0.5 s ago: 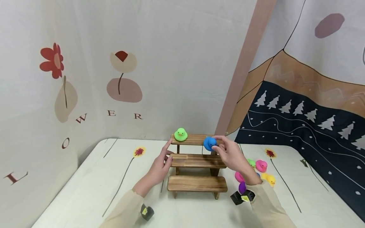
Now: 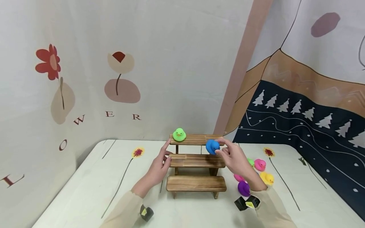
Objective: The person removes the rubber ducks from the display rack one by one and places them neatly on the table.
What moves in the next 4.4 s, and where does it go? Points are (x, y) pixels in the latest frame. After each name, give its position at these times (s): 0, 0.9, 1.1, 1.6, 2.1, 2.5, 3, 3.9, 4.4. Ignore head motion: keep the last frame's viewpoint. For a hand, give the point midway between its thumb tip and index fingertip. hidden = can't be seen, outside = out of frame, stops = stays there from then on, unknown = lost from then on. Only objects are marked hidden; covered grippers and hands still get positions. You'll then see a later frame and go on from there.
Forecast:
blue rubber duck: (213, 147) (223, 157) (225, 159) (231, 162) (238, 166) (242, 169) (251, 174) (259, 182) (259, 187)
right hand: (210, 148) (220, 156) (223, 159) (228, 162) (236, 166) (239, 168) (247, 172) (256, 181) (256, 186)

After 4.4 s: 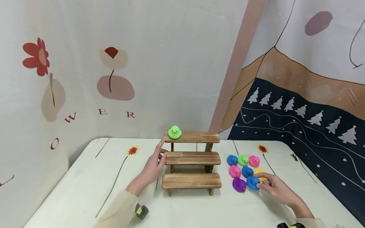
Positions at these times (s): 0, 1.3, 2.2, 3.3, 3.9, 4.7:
right hand: (250, 182) (249, 182) (235, 173) (214, 154) (206, 150) unknown

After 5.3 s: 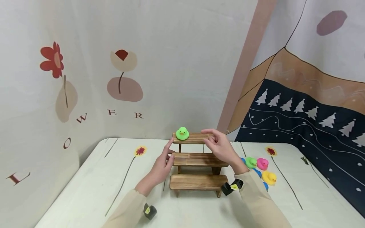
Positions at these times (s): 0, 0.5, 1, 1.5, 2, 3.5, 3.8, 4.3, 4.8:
green rubber duck: (182, 134) (182, 134) (182, 134) (182, 134) (182, 134) (191, 139) (194, 140) (201, 143) (206, 144)
right hand: (196, 137) (189, 134) (182, 132) (177, 129) (177, 131) (185, 137) (188, 138) (197, 141) (203, 142)

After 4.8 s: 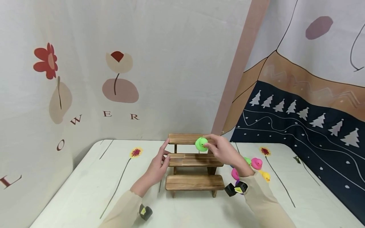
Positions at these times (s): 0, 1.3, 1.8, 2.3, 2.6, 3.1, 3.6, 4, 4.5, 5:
green rubber duck: (201, 144) (220, 151) (226, 155) (234, 160) (238, 162) (247, 166) (257, 170) (267, 178) (270, 186) (269, 188)
right hand: (198, 143) (217, 149) (223, 153) (230, 158) (234, 160) (243, 164) (255, 169) (264, 176) (267, 182) (266, 185)

